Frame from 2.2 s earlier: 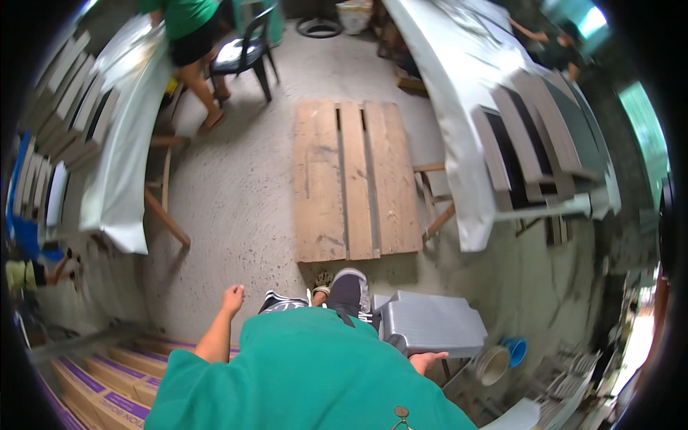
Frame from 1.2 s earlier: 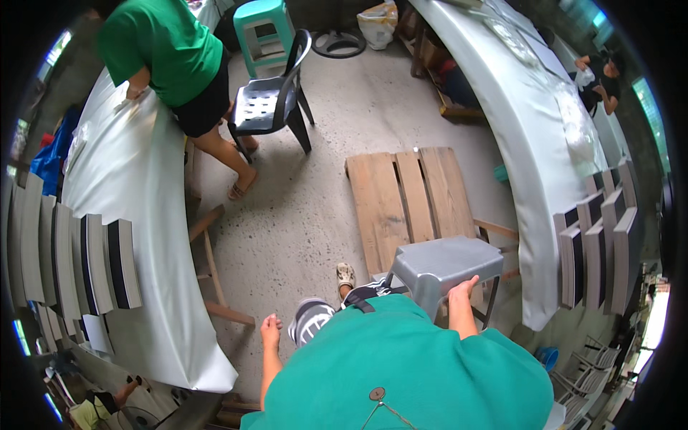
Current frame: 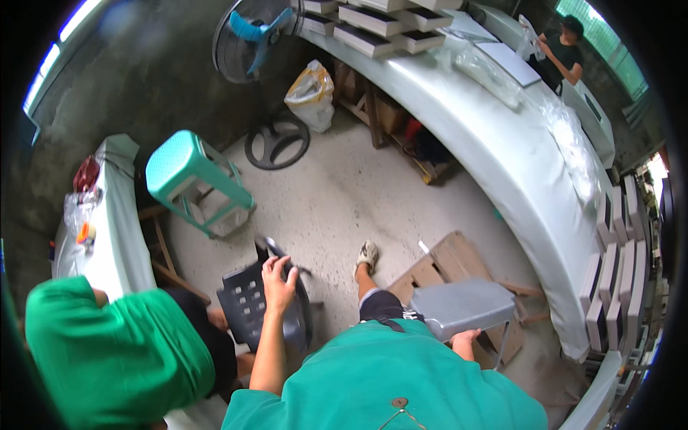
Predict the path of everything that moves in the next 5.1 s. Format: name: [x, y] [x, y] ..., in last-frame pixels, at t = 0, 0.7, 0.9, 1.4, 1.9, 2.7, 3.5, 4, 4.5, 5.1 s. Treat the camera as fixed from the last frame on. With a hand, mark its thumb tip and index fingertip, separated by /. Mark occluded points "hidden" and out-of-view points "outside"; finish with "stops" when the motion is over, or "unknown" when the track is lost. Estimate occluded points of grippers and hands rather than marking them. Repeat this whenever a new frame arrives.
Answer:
gray plastic stool: [462, 309] [453, 244] [446, 229] [374, 230] [370, 225] hidden hidden hidden hidden hidden
large clear pack of plastic bags: [486, 73] [486, 73] [486, 73] [486, 73] [486, 73] [497, 83] [492, 86] [491, 117] [523, 117] [505, 122]
left hand: [294, 271]/[287, 259] [289, 183]/[286, 183] [281, 147]/[280, 148] [297, 107]/[299, 108] [324, 110]/[327, 111] [487, 82]/[490, 73] [484, 119]/[489, 116] [479, 103]/[473, 92] [501, 113]/[507, 110] [473, 88]/[477, 86]
right hand: [478, 331]/[465, 327] [468, 256]/[459, 261] [457, 243]/[451, 245] [360, 254]/[347, 252] [375, 206]/[373, 216] [512, 182]/[516, 180] [515, 102]/[520, 102] [485, 130]/[482, 128] [506, 123]/[506, 114] [531, 163]/[538, 154]

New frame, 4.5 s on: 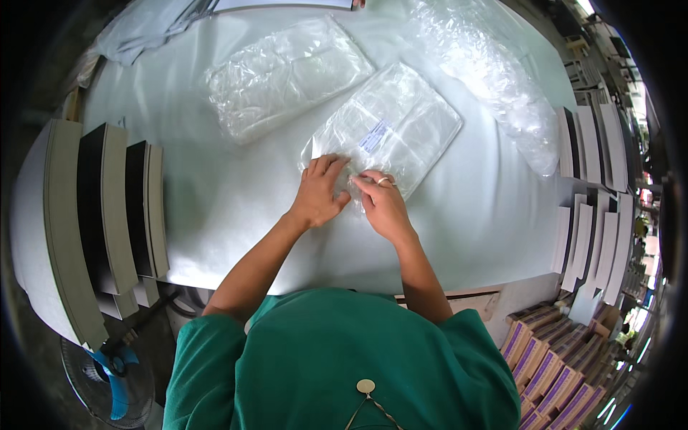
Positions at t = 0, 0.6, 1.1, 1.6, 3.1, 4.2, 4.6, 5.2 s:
large clear pack of plastic bags: [385, 131] [356, 139] [368, 152] [369, 157] [341, 205] [331, 203] [329, 208] [359, 99]
left hand: [344, 186]/[349, 162] [266, 157]/[266, 138] [266, 178]/[265, 165] [295, 204]/[294, 226] [299, 258]/[313, 235] [240, 158]/[232, 145] [251, 176]/[220, 159] [95, 300]/[87, 278]
right hand: [364, 198]/[353, 177] [436, 203]/[442, 177] [320, 176]/[317, 155] [365, 111]/[373, 95] [310, 200]/[309, 191] [295, 262]/[284, 237] [311, 281]/[300, 259] [388, 148]/[381, 139]

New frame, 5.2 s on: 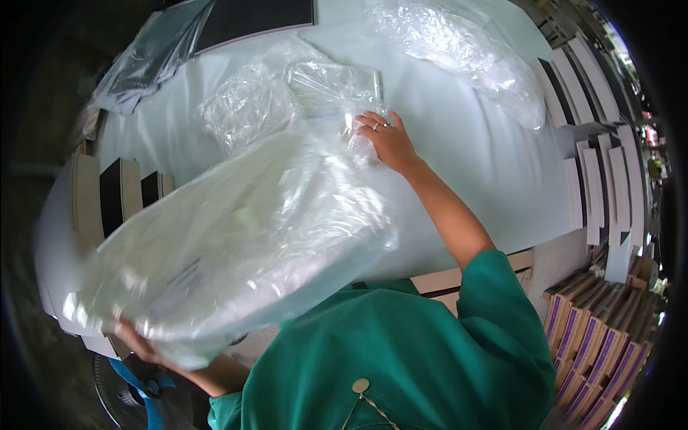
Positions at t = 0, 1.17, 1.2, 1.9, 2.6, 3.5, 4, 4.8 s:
large clear pack of plastic bags: [335, 102] hidden hidden hidden hidden hidden hidden [339, 141]
flat bundle of clear plastic sleeves: [237, 247] [284, 198] stops
white and yellow plastic bag: hidden hidden hidden [190, 295] [190, 295] [196, 286] [229, 278] [252, 303]
left hand: [123, 309]/[116, 294] [347, 334]/[346, 325] [346, 335]/[345, 327] [338, 317]/[337, 314] [265, 289]/[257, 282] [227, 280]/[225, 279] [259, 273]/[248, 264] [265, 235]/[263, 222]
right hand: [374, 141]/[365, 134] [422, 243]/[427, 222] [423, 243]/[428, 223] [426, 242]/[432, 223] [331, 283]/[333, 263] [279, 284]/[273, 265] [301, 410]/[293, 407] [338, 320]/[334, 312]

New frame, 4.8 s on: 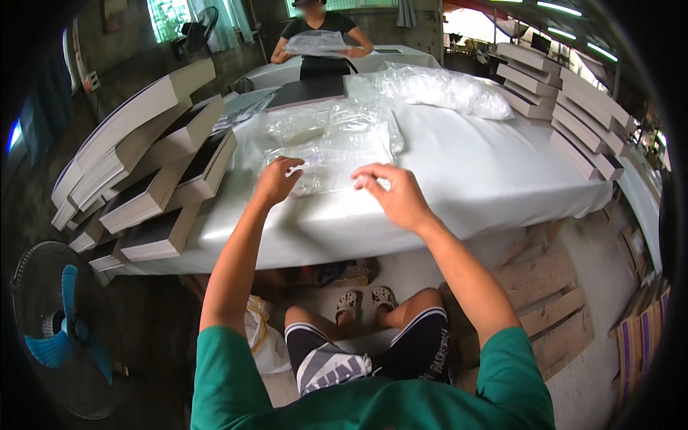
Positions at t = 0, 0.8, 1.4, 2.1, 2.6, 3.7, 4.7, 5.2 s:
flat bundle of clear plastic sleeves: [328, 167] [326, 170] [342, 198] [406, 171] [478, 153] [473, 149] [453, 131] [453, 131]
clear plastic wrapper: hidden hidden hidden [302, 173] [240, 320] hidden hidden hidden
thick stack of black boards: [134, 118] [134, 118] [134, 118] [134, 118] hidden hidden [138, 117] [241, 140]
left hand: [300, 173]/[301, 163] [333, 173]/[330, 179] [288, 165]/[277, 170] [299, 178]/[286, 166] [242, 348]/[233, 344] [253, 337]/[253, 340] [174, 96]/[179, 69] [228, 210]/[246, 177]
right hand: [362, 180]/[358, 179] [321, 161]/[328, 166] [373, 177]/[387, 158] [450, 156]/[467, 148] [522, 157]/[535, 155] [526, 169]/[536, 157] [464, 148]/[481, 134] [386, 108]/[336, 145]

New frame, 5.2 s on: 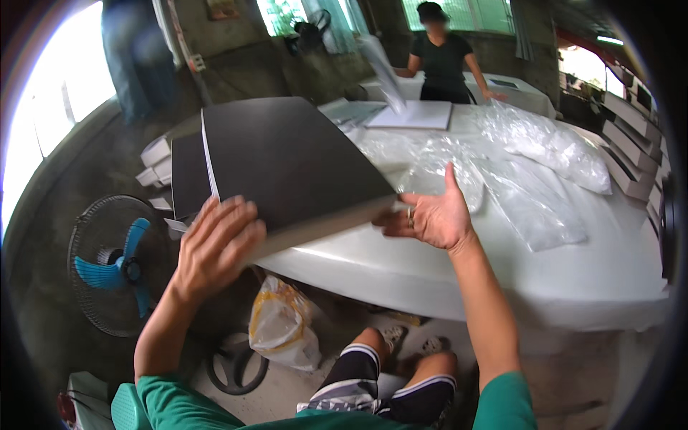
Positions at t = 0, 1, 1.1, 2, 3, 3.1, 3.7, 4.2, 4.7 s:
large clear pack of plastic bags: [441, 172] [441, 172] [441, 172] [441, 172] [441, 172] [441, 172] [457, 174] [418, 163] [381, 178]
flat bundle of clear plastic sleeves: [529, 202] [529, 202] [529, 202] [529, 202] [529, 202] [529, 202] [518, 194] stops
thick stack of black boards: [290, 172] [396, 261] [408, 263] [439, 272] [393, 305] stops
thin bunch of black boards: [189, 172] [303, 188] [272, 132] hidden hidden hidden hidden hidden hidden
left hand: [247, 245]/[258, 226] [288, 213]/[276, 218] [232, 142]/[226, 154] [359, 290]/[364, 291] [299, 325]/[309, 315] [289, 272]/[299, 267] [425, 180]/[431, 178] [374, 163]/[359, 162] [329, 169]/[324, 161]
right hand: [448, 163]/[386, 195] [448, 349]/[435, 320] [459, 357]/[446, 325] [460, 348]/[462, 328] [550, 231]/[555, 230] [553, 202]/[571, 203] [559, 213]/[569, 211] [550, 208]/[561, 199] [557, 195]/[567, 187]

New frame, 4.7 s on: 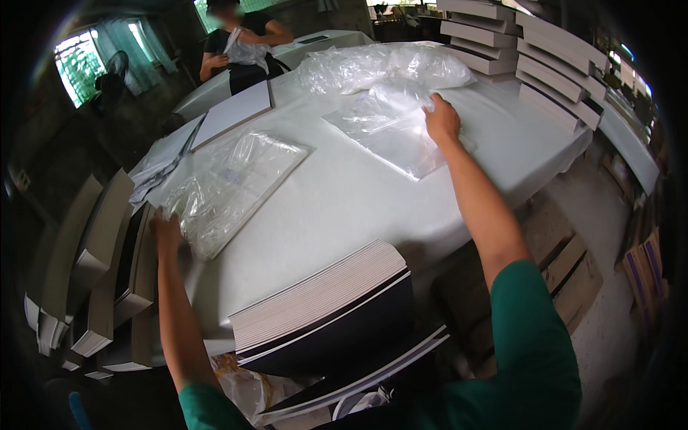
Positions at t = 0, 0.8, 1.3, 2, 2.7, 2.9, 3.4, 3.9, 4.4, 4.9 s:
large clear pack of plastic bags: [231, 191] [204, 203] stops
flat bundle of clear plastic sleeves: [387, 131] [401, 143] stops
thick stack of black boards: [323, 317] [323, 317] [323, 317] [323, 317] [335, 309] [339, 309] [332, 309] [335, 304] [338, 297] [338, 297]
clear plastic sleeve: [400, 99] [244, 214] [247, 215] [327, 188] [239, 247] stops
translucent white plastic sleeve: hidden hidden hidden hidden [309, 162] [329, 128] [339, 79] [277, 63] [311, 331] [379, 392]
left hand: [177, 215]/[168, 210] [245, 228]/[243, 216] outside/[327, 417] outside [327, 315]/[292, 289] [329, 312]/[292, 289] [322, 316]/[285, 292] [318, 313]/[288, 287] [158, 369]/[218, 302] [327, 390]/[323, 375]
right hand: [424, 108]/[432, 97] [322, 206]/[318, 196] [312, 199]/[308, 194] [312, 207]/[313, 198] [335, 135]/[327, 135] [363, 113]/[352, 124] [333, 27]/[332, 33] outside/[291, 4] [381, 363]/[365, 363] [408, 379]/[397, 376]

